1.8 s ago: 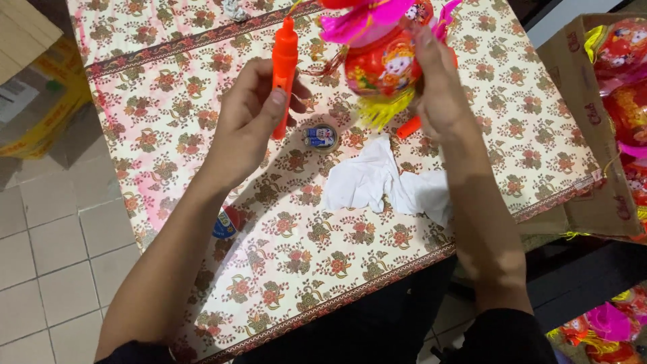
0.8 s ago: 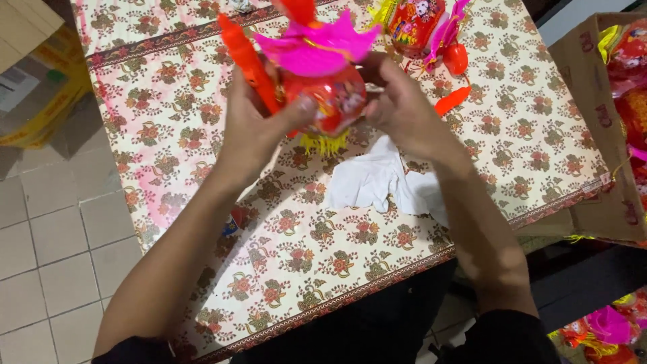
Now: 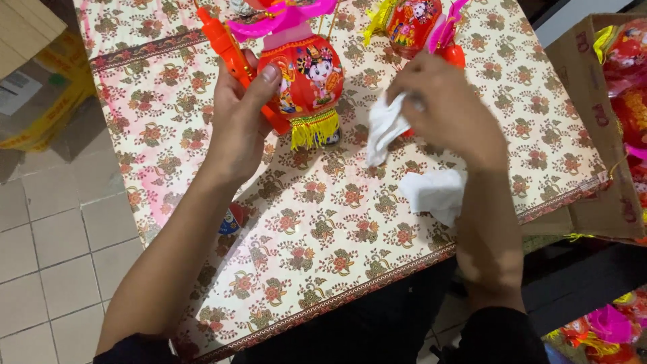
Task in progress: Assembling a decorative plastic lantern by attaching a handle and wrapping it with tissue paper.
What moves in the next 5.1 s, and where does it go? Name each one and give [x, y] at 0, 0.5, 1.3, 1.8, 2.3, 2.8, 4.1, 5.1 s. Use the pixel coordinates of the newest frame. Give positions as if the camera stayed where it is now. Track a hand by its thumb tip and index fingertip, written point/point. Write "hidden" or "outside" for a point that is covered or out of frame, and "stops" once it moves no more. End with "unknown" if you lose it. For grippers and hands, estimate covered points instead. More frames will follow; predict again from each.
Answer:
red plastic lantern with pink roof, yellow tassel and orange handle: [299, 69] [332, 96] [382, 162] [390, 174] [398, 186] [402, 196] [393, 174] [400, 183]
white tissue paper: [385, 125] [428, 176] [405, 193] [425, 195] [462, 185] [464, 185] [441, 197] [429, 219]
left hand: [275, 71]/[258, 70] [314, 98]/[304, 83] [376, 197]/[359, 149] [384, 204]/[370, 153] [380, 185]/[376, 147] [397, 222]/[380, 155] [383, 197]/[359, 145] [387, 213]/[366, 167]
right hand: [409, 98]/[389, 103] [419, 206]/[410, 174] [393, 201]/[394, 190] [395, 200]/[432, 162] [443, 182]/[444, 166] [444, 196]/[433, 166] [419, 195]/[440, 161] [417, 214]/[435, 195]

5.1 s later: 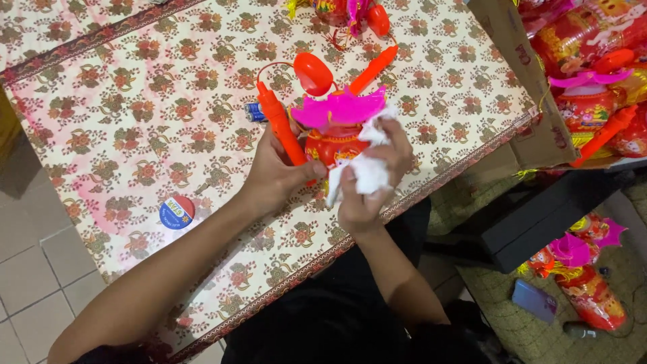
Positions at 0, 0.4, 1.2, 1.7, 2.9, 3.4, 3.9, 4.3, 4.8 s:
red plastic lantern with pink roof, yellow tassel and orange handle: [337, 140] [334, 134] [340, 147] [337, 150] [343, 149] [345, 157] [347, 158] [350, 170] [316, 137]
white tissue paper: [366, 167] [370, 151] [366, 170] [388, 149] [369, 179] [382, 184] [368, 193] [374, 208] [358, 173]
left hand: [329, 170]/[304, 131] [319, 156]/[296, 128] [327, 177]/[310, 129] [316, 159]/[319, 120] [326, 187]/[304, 136] [328, 194]/[313, 138] [337, 210]/[315, 139] [334, 209]/[323, 142] [303, 156]/[282, 124]
right hand: [357, 165]/[372, 146] [351, 157]/[373, 126] [346, 165]/[361, 141] [383, 143]/[383, 128] [388, 147]/[376, 149] [399, 176]/[390, 156] [378, 181]/[398, 168] [383, 178]/[372, 171] [361, 159]/[350, 179]

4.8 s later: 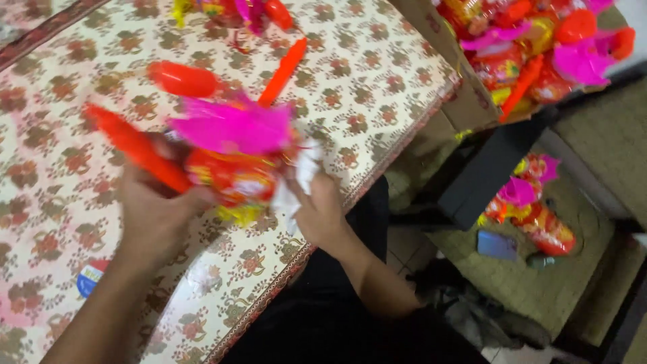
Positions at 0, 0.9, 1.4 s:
red plastic lantern with pink roof, yellow tassel and orange handle: [233, 162] [121, 123] [215, 167]
white tissue paper: [296, 182] [226, 174] [220, 252]
left hand: [217, 191]/[184, 160] [68, 160]/[54, 144] [200, 194]/[163, 176]
right hand: [291, 171]/[287, 192] [209, 212]/[239, 169] [258, 218]/[265, 129]

